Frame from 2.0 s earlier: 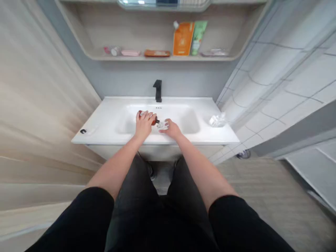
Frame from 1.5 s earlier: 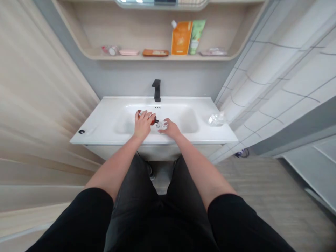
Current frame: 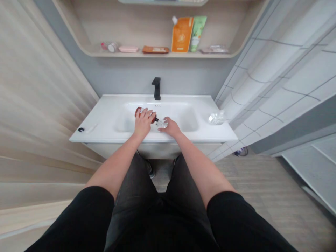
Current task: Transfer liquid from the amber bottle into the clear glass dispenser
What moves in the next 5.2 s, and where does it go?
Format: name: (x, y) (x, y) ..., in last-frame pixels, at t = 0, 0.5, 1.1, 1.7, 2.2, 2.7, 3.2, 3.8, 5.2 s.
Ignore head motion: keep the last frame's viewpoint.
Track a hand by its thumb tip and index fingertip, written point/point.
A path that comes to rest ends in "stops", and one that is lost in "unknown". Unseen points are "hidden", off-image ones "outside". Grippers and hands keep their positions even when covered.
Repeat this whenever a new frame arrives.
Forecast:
amber bottle: (146, 115) (146, 115) (146, 115) (146, 114) (148, 111) (151, 107) (154, 104) (157, 101) (145, 113)
left hand: (150, 120)/(157, 113) (150, 120)/(157, 114) (150, 120)/(157, 114) (151, 119)/(158, 114) (152, 117)/(160, 113) (156, 115)/(163, 111) (158, 114)/(166, 110) (162, 113)/(169, 110) (147, 114)/(141, 102)

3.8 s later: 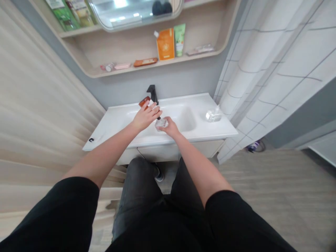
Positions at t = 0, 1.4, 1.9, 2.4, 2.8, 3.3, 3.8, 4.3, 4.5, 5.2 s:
amber bottle: (150, 107) (142, 119) (103, 120) stops
white dispenser pump with tube: (99, 138) (99, 138) (99, 138) (99, 138) (98, 138) (134, 124) (150, 118) (157, 123) stops
left hand: (156, 117)/(162, 114) (144, 119)/(137, 110) (107, 114)/(98, 116) (99, 125)/(89, 121) (101, 142)/(99, 138) (133, 124)/(134, 124) (151, 117)/(150, 119) (160, 124)/(158, 119) (160, 125)/(158, 119) (159, 125)/(156, 116)

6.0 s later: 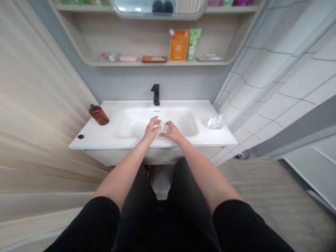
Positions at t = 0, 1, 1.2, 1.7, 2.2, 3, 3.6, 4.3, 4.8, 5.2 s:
amber bottle: (99, 115) (99, 115) (99, 115) (99, 115) (99, 115) (99, 115) (99, 115) (148, 123) (165, 128) (165, 127)
clear glass dispenser bottle: (164, 130) (165, 129) (165, 130) (179, 127) (195, 129) (219, 131) stops
white dispenser pump with tube: (160, 126) (161, 126) (161, 125) (178, 122) (196, 123) (224, 126) stops
black bottle cap: (80, 137) (80, 137) (80, 137) (80, 137) (80, 137) (80, 137) (80, 137) (80, 137) (80, 137) (106, 131)
left hand: (162, 127)/(159, 117) (163, 128)/(160, 119) (163, 127)/(161, 119) (157, 128)/(158, 118) (158, 129)/(160, 122) (159, 125)/(159, 122) (107, 101)/(89, 94) (152, 124)/(144, 115) (132, 130)/(131, 120) (88, 136)/(86, 135)
right hand: (160, 134)/(165, 126) (159, 134)/(165, 125) (159, 134)/(165, 126) (173, 130)/(183, 123) unknown

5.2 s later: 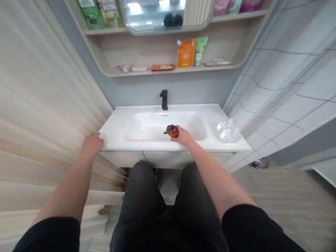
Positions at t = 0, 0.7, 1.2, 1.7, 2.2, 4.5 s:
amber bottle: (173, 131) (173, 131) (173, 131) (174, 131) (173, 131) (219, 114)
black bottle cap: (119, 133) (163, 124) (166, 127) (167, 128) (167, 128) (224, 106)
left hand: (103, 138)/(101, 137) (165, 124)/(162, 124) (168, 127)/(167, 124) (168, 129)/(167, 123) (167, 129)/(166, 123) (170, 129)/(171, 130)
right hand: (171, 139)/(174, 129) (172, 138)/(175, 129) (174, 138)/(176, 128) (175, 137)/(175, 127) (175, 137)/(176, 127) (217, 114)/(231, 100)

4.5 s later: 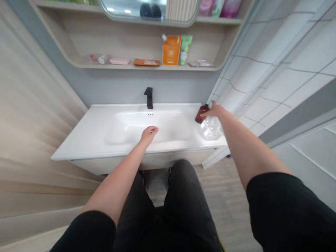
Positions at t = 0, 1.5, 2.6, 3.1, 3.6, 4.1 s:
clear glass dispenser bottle: (212, 133) (159, 129) (154, 132) stops
white dispenser pump with tube: (216, 129) (160, 125) (153, 128) stops
left hand: (157, 130)/(158, 131) (153, 127)/(154, 125) stops
right hand: (201, 114)/(212, 101) (158, 134)/(162, 126) (151, 136)/(155, 129) stops

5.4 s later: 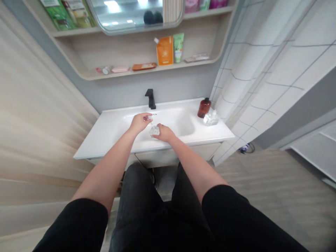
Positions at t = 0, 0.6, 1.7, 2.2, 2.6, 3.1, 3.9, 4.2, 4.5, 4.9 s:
amber bottle: (204, 108) (204, 108) (204, 108) (204, 108) (204, 108) (204, 108) (203, 109) (196, 105) (163, 127) (157, 132)
clear glass dispenser bottle: (155, 131) (154, 131) (154, 131) (147, 138) (131, 144) (94, 141) stops
white dispenser pump with tube: (150, 118) (97, 134) (103, 134) (100, 134) (100, 134) hidden hidden hidden hidden hidden
black bottle cap: (207, 100) (207, 100) (207, 100) (207, 100) (207, 100) (207, 100) (206, 100) (198, 97) (158, 128) (154, 130)
left hand: (152, 120)/(152, 115) (103, 134)/(101, 132) (109, 135)/(106, 130) (146, 145)/(145, 128) (134, 148)/(127, 137) (99, 142)/(88, 141) (145, 137)/(143, 131) (144, 137)/(141, 132) (149, 133)/(146, 129) (153, 132)/(154, 130)
right hand: (153, 136)/(157, 128) (153, 136)/(157, 128) (153, 136)/(156, 127) (146, 146)/(146, 133) (149, 147)/(149, 137) (183, 163)/(183, 161) (200, 108)/(209, 97) (192, 106)/(197, 97) (165, 130)/(159, 125) (156, 134)/(154, 127)

